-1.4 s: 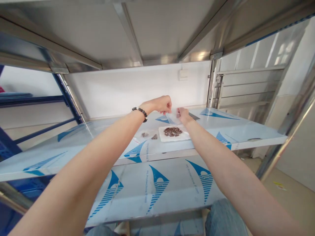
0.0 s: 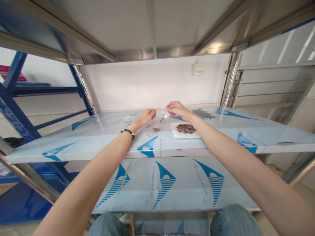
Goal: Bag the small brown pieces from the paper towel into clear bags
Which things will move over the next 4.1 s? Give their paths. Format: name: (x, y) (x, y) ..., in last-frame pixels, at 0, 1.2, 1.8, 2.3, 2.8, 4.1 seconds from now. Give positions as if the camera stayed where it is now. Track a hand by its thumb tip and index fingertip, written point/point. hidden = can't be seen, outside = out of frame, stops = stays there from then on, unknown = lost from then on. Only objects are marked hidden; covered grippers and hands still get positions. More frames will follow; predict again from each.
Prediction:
left hand: (155, 111)/(155, 118) (168, 107)/(168, 115) (172, 109)/(170, 116) (171, 113)/(167, 118) (168, 110)/(167, 115) (166, 113)/(165, 116)
right hand: (166, 112)/(167, 109) (165, 108)/(168, 111) (163, 106)/(168, 112) (162, 109)/(166, 111) (164, 108)/(166, 109) (167, 112)/(168, 113)

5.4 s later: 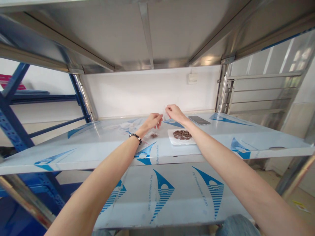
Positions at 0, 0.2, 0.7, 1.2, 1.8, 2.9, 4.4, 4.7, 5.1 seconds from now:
small clear plastic bag: (160, 123) (161, 123) (162, 122) (164, 117) (165, 120) (162, 113) (161, 113) (163, 112) (164, 112)
left hand: (164, 115)/(162, 122) (165, 113)/(164, 121) (162, 119)/(157, 123) (161, 118)/(161, 121) (163, 117)/(161, 121) (164, 115)/(163, 117) stops
right hand: (166, 111)/(167, 116) (165, 114)/(165, 118) (166, 119)/(167, 121) (166, 118)/(165, 113) (166, 118)/(165, 118) (167, 110)/(168, 110) (165, 115)/(164, 109) (167, 113)/(167, 109) (170, 112)/(170, 109)

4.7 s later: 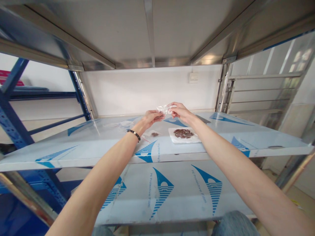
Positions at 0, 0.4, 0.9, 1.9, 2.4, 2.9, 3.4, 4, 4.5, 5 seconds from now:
small clear plastic bag: (164, 110) (165, 110) (163, 111) (177, 118) (181, 118) (181, 119) (176, 118) (129, 114) hidden hidden
left hand: (165, 114)/(163, 114) (164, 114)/(162, 114) (163, 113)/(161, 114) (172, 117)/(176, 114) (175, 119)/(179, 115) (175, 117)/(182, 114) (174, 116)/(175, 115) (130, 113)/(128, 115) (145, 129)/(146, 131) (150, 128)/(149, 129)

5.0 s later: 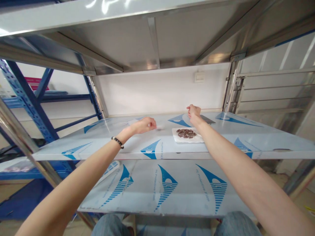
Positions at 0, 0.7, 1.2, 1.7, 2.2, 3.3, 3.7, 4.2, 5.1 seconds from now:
small clear plastic bag: (157, 129) (168, 119) (170, 120) (168, 120) (169, 122) (168, 121) (168, 120) (168, 117) (167, 114)
left hand: (155, 127)/(154, 129) (167, 116)/(167, 119) (170, 118)/(168, 122) (171, 118)/(166, 122) (170, 121)/(170, 124) (168, 119)/(168, 123) (167, 120)/(164, 123) (168, 118)/(166, 122) (165, 113)/(166, 115)
right hand: (188, 107)/(188, 108) (168, 115)/(169, 115) (168, 116)/(169, 116) (167, 117)/(168, 117) (167, 119)/(169, 120) (169, 118)/(169, 119) (170, 119)/(170, 120) (171, 117)/(168, 112) (171, 113)/(170, 111)

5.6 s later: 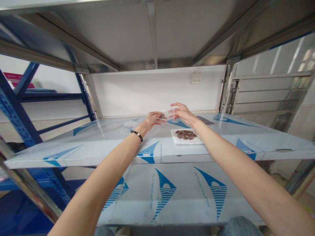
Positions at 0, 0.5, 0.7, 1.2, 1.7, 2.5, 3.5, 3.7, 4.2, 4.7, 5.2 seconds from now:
small clear plastic bag: (165, 115) (165, 113) (167, 112) (176, 119) (176, 120) (177, 123) (183, 121) (182, 120) (156, 118) (131, 124) (146, 122)
left hand: (164, 112)/(164, 116) (166, 114)/(165, 115) (166, 114)/(166, 115) (172, 119)/(173, 120) (172, 121)/(172, 122) (173, 122)/(171, 123) (184, 120)/(184, 119) (182, 117)/(180, 122) (160, 112)/(157, 113) (129, 120)/(130, 119) (146, 116)/(148, 118)
right hand: (171, 115)/(171, 106) (172, 112)/(172, 107) (178, 107)/(178, 105) (184, 107)/(183, 104) (185, 106)/(185, 104) (185, 107)/(184, 105) (185, 107)/(185, 105) (186, 107)/(185, 105) (186, 110)/(185, 108) (184, 110)/(183, 109) (179, 113)/(177, 114)

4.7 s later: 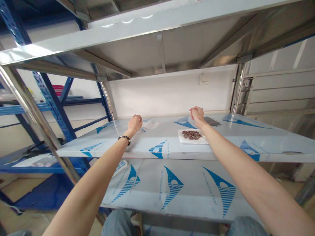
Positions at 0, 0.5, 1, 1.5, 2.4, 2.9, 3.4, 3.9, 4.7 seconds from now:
small clear plastic bag: (142, 125) (155, 123) (161, 126) (169, 119) (170, 122) (170, 123) (170, 126) (172, 127) (172, 128)
left hand: (140, 121)/(141, 120) (155, 117)/(157, 119) (161, 123)/(161, 124) (171, 120)/(171, 119) (170, 123)/(172, 122) (171, 124)/(172, 124) (169, 127)/(169, 127) stops
right hand: (191, 112)/(189, 110) (185, 115)/(183, 115) (181, 117)/(178, 117) (172, 118)/(172, 119) (172, 122)/(167, 124) (172, 126)/(171, 126) (186, 133)/(188, 130) (178, 128)/(183, 127) (181, 134)/(181, 132)

